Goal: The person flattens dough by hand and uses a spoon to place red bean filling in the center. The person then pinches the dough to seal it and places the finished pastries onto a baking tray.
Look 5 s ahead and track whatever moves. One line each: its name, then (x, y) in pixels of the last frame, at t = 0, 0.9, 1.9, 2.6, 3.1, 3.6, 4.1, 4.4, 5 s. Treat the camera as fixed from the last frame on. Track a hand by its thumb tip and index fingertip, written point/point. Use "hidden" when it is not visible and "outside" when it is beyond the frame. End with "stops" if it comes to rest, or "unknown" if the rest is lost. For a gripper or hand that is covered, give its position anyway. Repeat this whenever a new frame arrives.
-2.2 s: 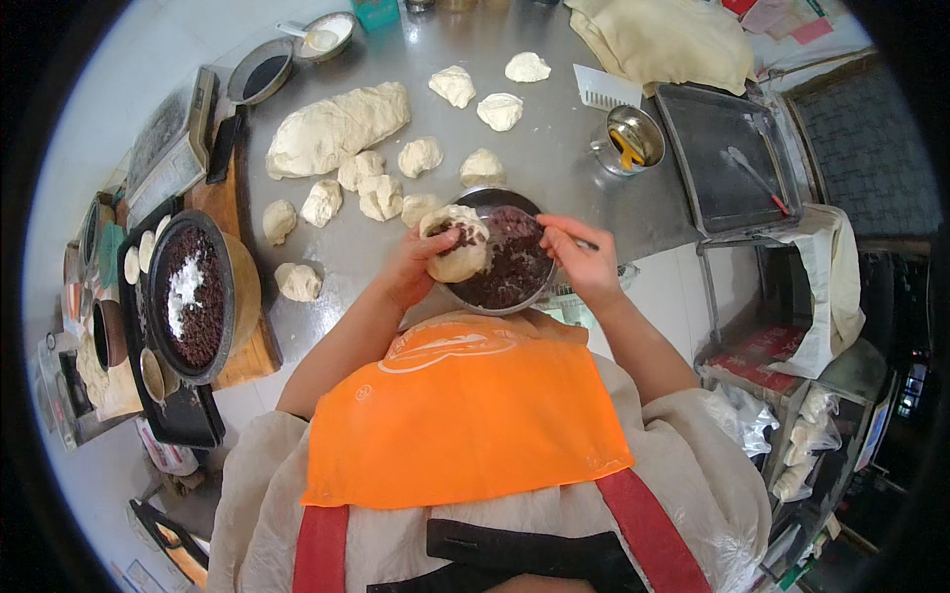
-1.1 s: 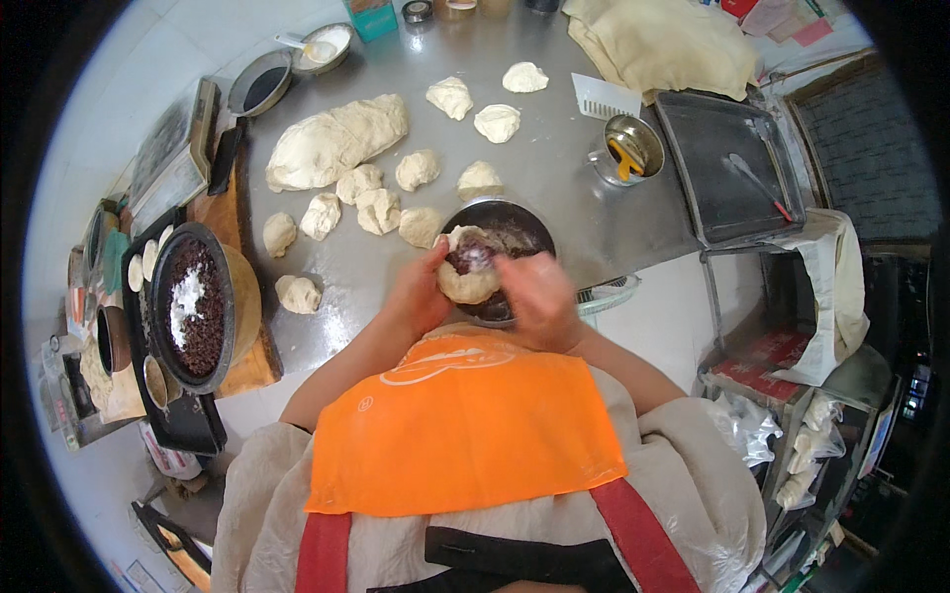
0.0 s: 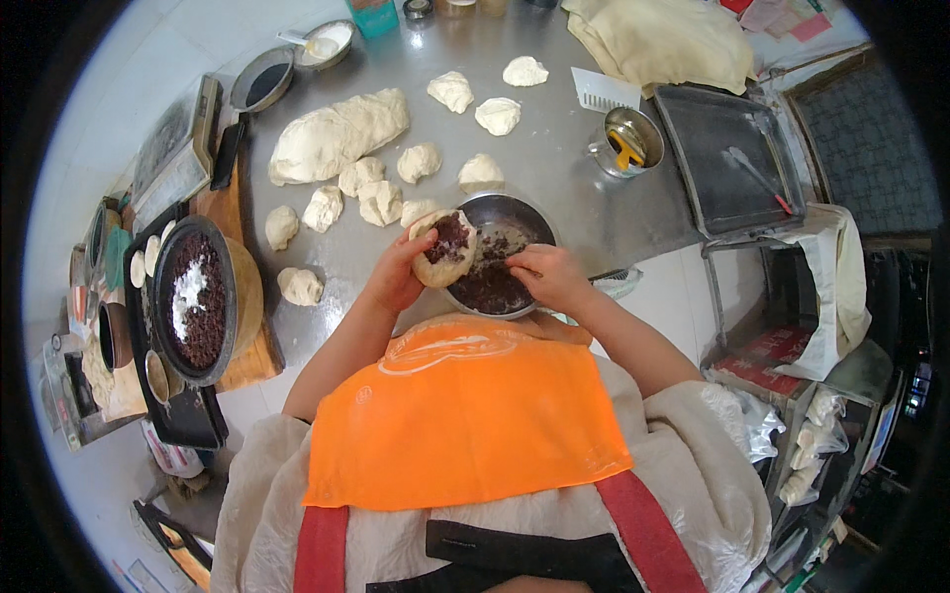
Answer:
pale dough piece: (444, 248) (468, 252) (465, 226) (448, 227) (435, 244) (301, 314) (209, 379) (191, 399) (176, 428)
metal spoon: (508, 261) (528, 237) (491, 296) (491, 296) (491, 296) (491, 296) hidden hidden hidden
left hand: (435, 232)/(448, 216) (441, 222)/(474, 220) (458, 220)/(466, 200) (439, 233)/(447, 194) (410, 217)/(436, 207) (273, 307)/(290, 280) (168, 379)/(183, 339) (169, 395)/(176, 372) (155, 429)/(162, 414)
right hand: (516, 272)/(512, 264) (526, 238)/(516, 230) (479, 251)/(479, 218) (460, 256)/(458, 225) (444, 231)/(435, 202) (287, 319)/(287, 302) (200, 375)/(197, 361) (182, 405)/(175, 392) (173, 455)/(139, 438)

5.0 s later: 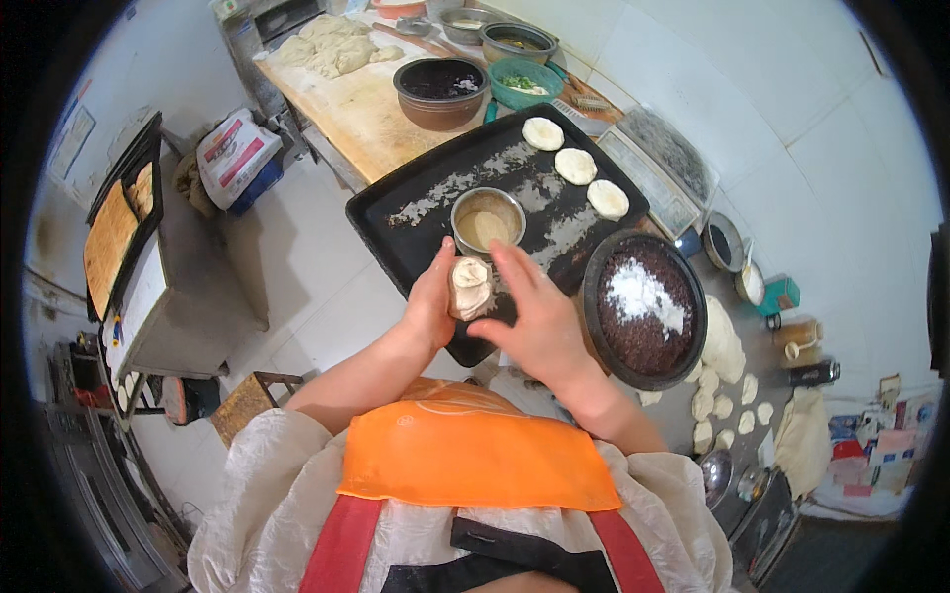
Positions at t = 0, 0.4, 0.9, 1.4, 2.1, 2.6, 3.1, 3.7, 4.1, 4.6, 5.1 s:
pale dough piece: (471, 288) (514, 229) (506, 227) (497, 178) (507, 158) (508, 160) (515, 158) stops
pale dough piece: (693, 371) (693, 371) (693, 371) (693, 371) (693, 371) (693, 371) (693, 371) (693, 371) (689, 367) (707, 397) (729, 427)
left hand: (442, 239)/(479, 255) (396, 201)/(423, 217) (445, 188)/(465, 212) (461, 136)/(473, 159) (429, 199)/(442, 211) (423, 205)/(435, 217) (415, 225)/(427, 231) (453, 261)/(455, 258) (620, 345)/(622, 333) (699, 392)/(696, 383) (736, 399)/(723, 403)
right hand: (482, 322)/(498, 251) (500, 246)/(504, 212) (498, 225)/(511, 197) (487, 181)/(499, 148) (489, 158)/(515, 135) (481, 166)/(509, 141) (479, 173)/(505, 145) (736, 315)/(738, 311) (682, 372)/(694, 357) (701, 394)/(712, 383) (745, 411)/(729, 413)

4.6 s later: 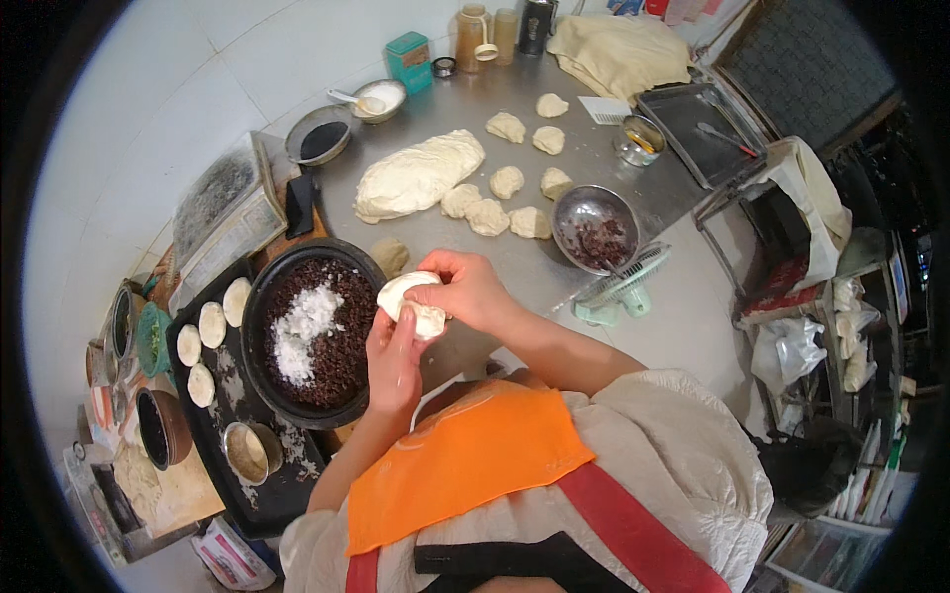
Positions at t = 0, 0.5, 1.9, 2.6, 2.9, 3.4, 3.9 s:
pale dough piece: (413, 302) (485, 246) (527, 196) (541, 230) (549, 250) (543, 256) (575, 245)
metal spoon: (609, 265) (609, 265) (609, 265) (603, 207) (635, 263) (618, 268) (617, 230)
left hand: (404, 312)/(406, 291) (457, 216)/(465, 226) (511, 187)/(515, 184) (554, 216)/(538, 221) (563, 233)/(549, 235) (543, 236)/(539, 240) (548, 226)/(565, 228)
right hand: (422, 287)/(423, 251) (483, 200)/(483, 217) (607, 233)/(590, 209) (610, 215)/(609, 211) (640, 268)/(639, 263) (629, 274)/(622, 272) (628, 249)/(620, 234)

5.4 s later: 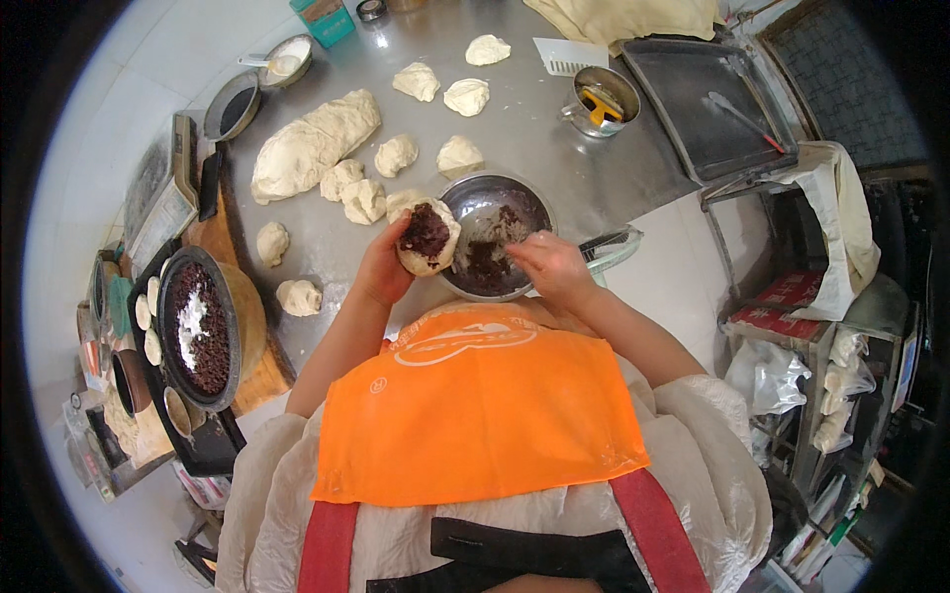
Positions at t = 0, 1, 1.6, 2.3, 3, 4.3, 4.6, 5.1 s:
pale dough piece: (426, 237) hidden (413, 234) (439, 248) (447, 234) (275, 334) (267, 391) (227, 436)
metal spoon: (506, 249) (493, 242) (492, 276) (522, 241) (534, 233) (481, 278) stops
right hand: (520, 260)/(514, 249) (510, 297)/(505, 259) (503, 298)/(496, 287) (554, 260)/(544, 247) (542, 235)/(534, 227) (300, 353)/(275, 349) (264, 386)/(250, 368) (226, 433)/(217, 422)

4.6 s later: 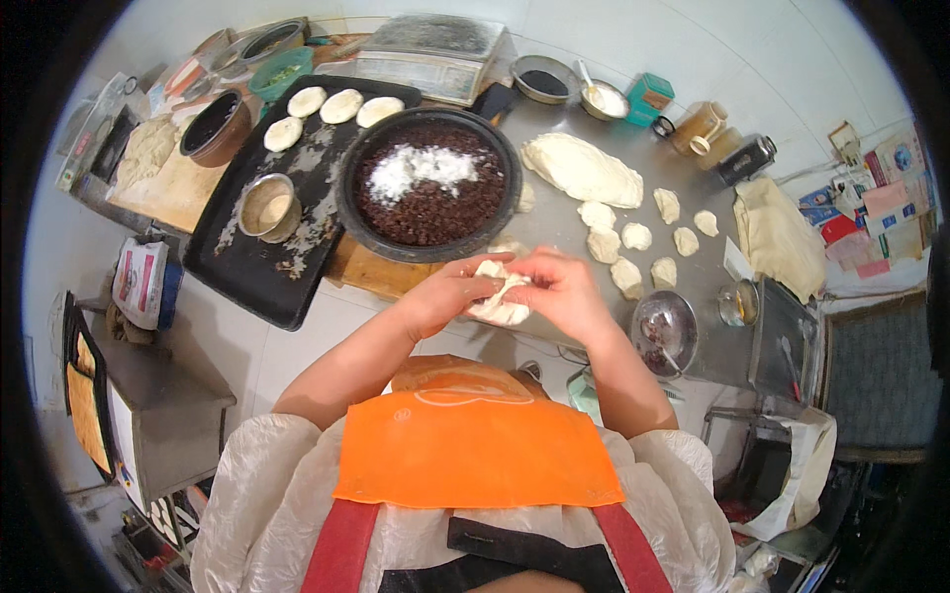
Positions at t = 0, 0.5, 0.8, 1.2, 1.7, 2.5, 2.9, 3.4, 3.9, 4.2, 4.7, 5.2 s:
pale dough piece: (499, 294) (383, 282) (321, 274) (267, 267) (257, 276) (270, 222) (256, 192) (317, 135) stops
left hand: (496, 278)/(506, 256) (374, 265)/(394, 255) (285, 236)/(328, 228) (261, 245)/(290, 234) (255, 250)/(283, 244) (199, 222)/(224, 218) (237, 180)/(275, 185) (226, 188)/(245, 189) (235, 219)/(252, 220) (233, 220)/(250, 222) (201, 205)/(218, 201) (502, 296)/(503, 256)
right hand: (514, 289)/(519, 265) (395, 280)/(393, 261) (335, 261)/(338, 250) (275, 271)/(269, 260) (266, 284)/(243, 246) (284, 222)/(270, 216) (255, 204)/(280, 166) (315, 145)/(339, 124) (310, 154)/(329, 125) (296, 167)/(316, 132) (324, 67)/(344, 61) (564, 395)/(561, 393)

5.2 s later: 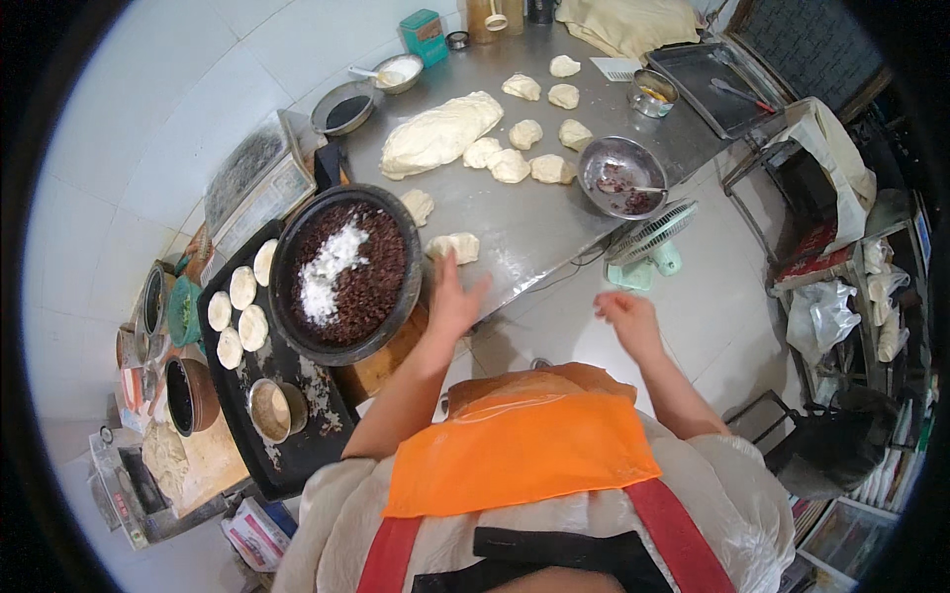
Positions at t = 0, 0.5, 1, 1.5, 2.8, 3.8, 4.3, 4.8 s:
pale dough piece: (454, 248) (546, 217) (511, 165) (564, 160) (567, 155) (578, 182) (584, 182) (550, 166)
metal spoon: (644, 190) (644, 190) (644, 190) hidden (636, 173) (633, 214) (654, 178) (595, 137)
left hand: (479, 284)/(449, 257) (552, 231)/(539, 182) (486, 137)/(499, 149) (532, 153)/(546, 162) (567, 137)/(561, 139) (577, 166)/(570, 170) (568, 159)/(576, 165) (518, 151)/(539, 146)
right hand: (598, 299)/(596, 300) (559, 199)/(561, 205) (539, 133)/(542, 130) (571, 113)/(560, 131) (645, 188)/(642, 183) (648, 232)/(635, 225) (670, 203)/(653, 188) (617, 156)/(599, 144)

